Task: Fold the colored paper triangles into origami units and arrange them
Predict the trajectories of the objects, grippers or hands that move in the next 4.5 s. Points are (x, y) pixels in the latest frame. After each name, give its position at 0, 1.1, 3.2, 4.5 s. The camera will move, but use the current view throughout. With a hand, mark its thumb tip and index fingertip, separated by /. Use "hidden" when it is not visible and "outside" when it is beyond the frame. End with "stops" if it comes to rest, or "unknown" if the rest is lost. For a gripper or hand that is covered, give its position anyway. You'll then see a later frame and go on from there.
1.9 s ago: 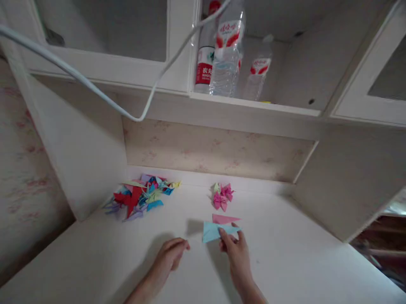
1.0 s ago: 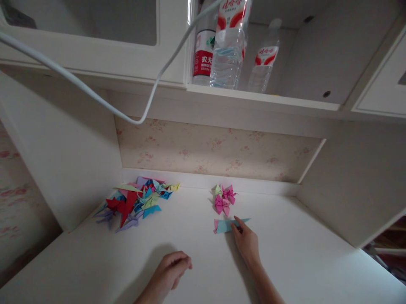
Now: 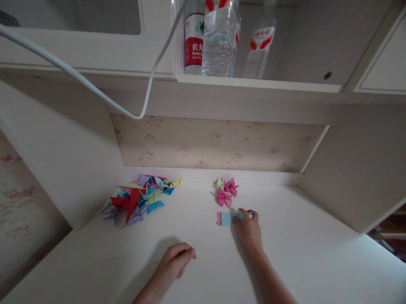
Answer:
light green paper triangle: (131, 185) (131, 185) (138, 191) (197, 230)
left hand: (196, 249)/(195, 259) (195, 251)/(195, 259) (128, 200)/(138, 190) (194, 234)/(196, 239)
right hand: (238, 216)/(240, 209) (232, 218)/(231, 217) (204, 248)/(199, 252) (210, 242)/(207, 247)

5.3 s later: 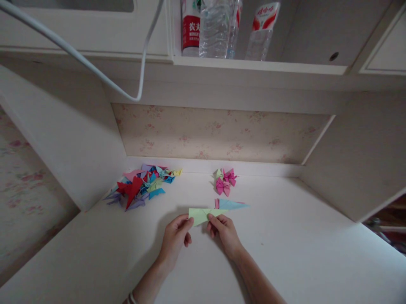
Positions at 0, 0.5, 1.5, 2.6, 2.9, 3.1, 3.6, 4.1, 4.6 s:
light green paper triangle: (203, 216) (204, 216) (202, 216) (199, 207) (234, 201) (235, 203) (237, 206) (235, 206) (232, 206)
left hand: (195, 219)/(196, 218) (194, 218)/(196, 221) (193, 219)/(193, 218) (195, 213)/(194, 214) (225, 202)/(226, 203) (228, 202)/(226, 200) (227, 205)/(224, 199) (227, 202)/(225, 202) (199, 218)/(194, 225)
right hand: (211, 214)/(209, 227) (212, 212)/(210, 227) (221, 207)/(212, 214) (199, 234)/(196, 240) (202, 237)/(201, 241) (204, 239)/(201, 240) (205, 239)/(201, 239) (204, 237)/(200, 240) (200, 232)/(199, 239)

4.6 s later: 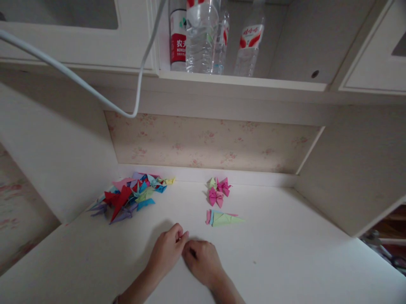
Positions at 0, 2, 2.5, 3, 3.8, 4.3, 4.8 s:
red paper triangle: (122, 200) (122, 200) (116, 198) (150, 210) (180, 233) (181, 228) (183, 228)
right hand: (188, 250)/(186, 258) (103, 223)/(103, 213) (100, 211)/(101, 210) (146, 215)/(149, 210) (193, 237)/(195, 226) (198, 230)/(200, 230) (199, 230)/(201, 228)

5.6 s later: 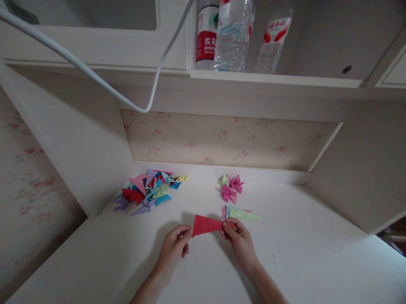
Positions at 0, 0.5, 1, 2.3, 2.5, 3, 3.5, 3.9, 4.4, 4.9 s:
light green paper triangle: (240, 214) (240, 214) (240, 214) (240, 214) (240, 214) (240, 214) (240, 214) (235, 209) (233, 208) (229, 212)
red paper triangle: (206, 225) (222, 213) (245, 211) (244, 215) (244, 215) (244, 215) (244, 215) (244, 212) (244, 211) (237, 214)
blue origami boat: (163, 199) (163, 199) (163, 199) (163, 199) (163, 199) (163, 199) (173, 199) (201, 224) (215, 256) (222, 259)
left hand: (193, 229)/(193, 230) (195, 232)/(195, 236) (195, 232)/(195, 237) (196, 237)/(197, 241) (197, 237)/(197, 240) (161, 205)/(166, 196) (168, 206)/(171, 198) (194, 227)/(200, 218) (204, 248)/(225, 243) (221, 256)/(226, 255)
right hand: (225, 223)/(225, 222) (239, 213)/(241, 208) (258, 206)/(261, 204) (216, 261)/(211, 264) (216, 262)/(211, 267) (218, 261)/(215, 266) (244, 237)/(239, 228) (238, 230)/(237, 222) (245, 227)/(241, 217) (248, 221)/(240, 207)

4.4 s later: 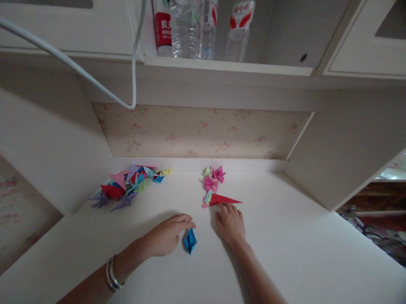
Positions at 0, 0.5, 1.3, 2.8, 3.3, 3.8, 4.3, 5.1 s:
blue origami boat: (190, 241) (197, 244) (212, 216) (209, 208) stops
left hand: (178, 235)/(197, 229) (194, 240)/(198, 239) (208, 215)/(210, 212) (192, 212)/(195, 214) (172, 231)/(167, 242) (173, 229)/(162, 241) (172, 227)/(163, 240) (170, 224)/(163, 236)
right hand: (220, 213)/(217, 204) (225, 208)/(218, 196) (227, 203)/(216, 197) (225, 223)/(220, 221) (222, 224)/(218, 222) (222, 223)/(219, 221) (196, 222)/(193, 223) (158, 185)/(159, 183)

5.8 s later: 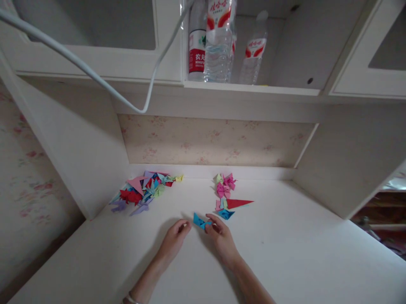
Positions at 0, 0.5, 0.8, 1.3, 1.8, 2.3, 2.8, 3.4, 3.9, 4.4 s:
right hand: (206, 225)/(205, 217) (206, 222)/(205, 217) (204, 223)/(205, 220) (204, 223)/(202, 225) (204, 222)/(202, 225) (205, 221)/(203, 226) (205, 221)/(203, 227) (202, 226)/(204, 233) stops

